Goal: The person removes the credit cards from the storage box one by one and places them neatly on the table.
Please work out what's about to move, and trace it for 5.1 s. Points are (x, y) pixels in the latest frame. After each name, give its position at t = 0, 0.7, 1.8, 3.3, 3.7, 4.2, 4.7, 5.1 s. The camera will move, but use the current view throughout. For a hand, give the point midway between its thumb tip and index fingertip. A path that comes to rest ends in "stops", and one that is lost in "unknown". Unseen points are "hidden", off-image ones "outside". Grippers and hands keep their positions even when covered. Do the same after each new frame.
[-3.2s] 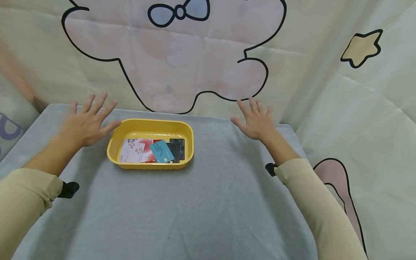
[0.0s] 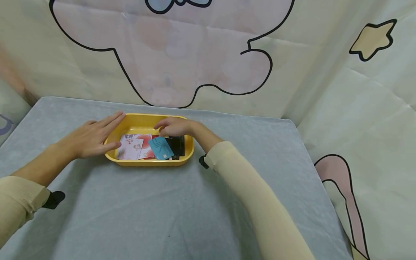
blue VIP card: (161, 148) (161, 148) (164, 148) (199, 115) (211, 113) (213, 117) (213, 123) (214, 125)
right hand: (158, 133) (157, 136) (159, 136) (208, 102) (222, 105) (225, 111) (224, 118) (226, 121)

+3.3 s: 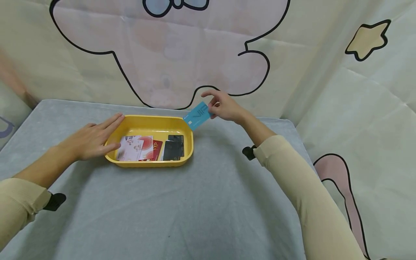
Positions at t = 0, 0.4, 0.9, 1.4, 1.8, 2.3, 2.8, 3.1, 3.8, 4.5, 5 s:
blue VIP card: (198, 116) (210, 114) (212, 118) (212, 124) stops
right hand: (207, 103) (220, 106) (223, 112) (223, 118) (224, 122) (224, 125) (223, 122) (222, 117) (193, 112) (174, 129) (169, 136)

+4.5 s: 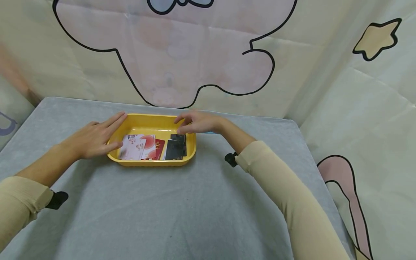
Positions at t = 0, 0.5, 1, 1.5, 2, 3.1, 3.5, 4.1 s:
right hand: (177, 128) (172, 135) (168, 137) (168, 138) (167, 140) (169, 137) (172, 138) (174, 136)

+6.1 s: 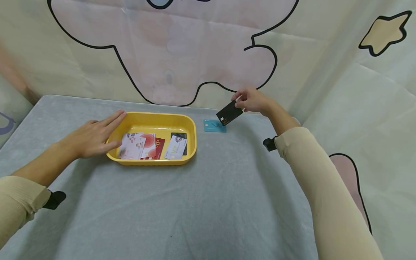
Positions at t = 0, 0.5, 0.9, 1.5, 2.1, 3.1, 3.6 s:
plain black chip card: (230, 113) (237, 118) (238, 122) (238, 125) stops
right hand: (236, 103) (244, 109) (247, 115) (249, 121) (248, 123) (239, 111) (210, 103)

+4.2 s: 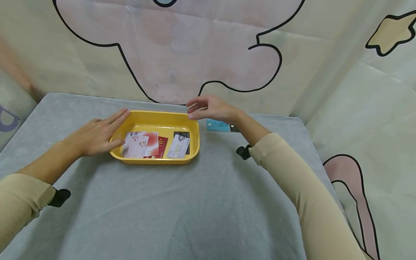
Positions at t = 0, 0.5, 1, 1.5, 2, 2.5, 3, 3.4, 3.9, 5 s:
right hand: (189, 112) (179, 121) (176, 125) (172, 131) (169, 132) (170, 136) (168, 139) (169, 141) (170, 141) (171, 148)

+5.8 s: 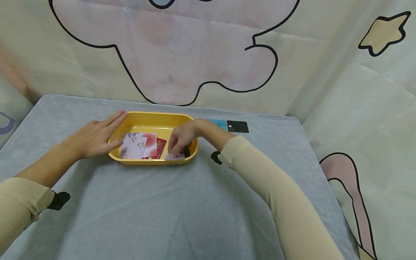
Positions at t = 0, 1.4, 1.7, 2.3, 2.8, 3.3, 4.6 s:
white VIP card: (176, 152) (175, 156) (181, 155) (195, 148) (208, 125) (219, 122) (218, 137)
right hand: (173, 157) (177, 149) (180, 144) (194, 135) (216, 115) (230, 116) (228, 134)

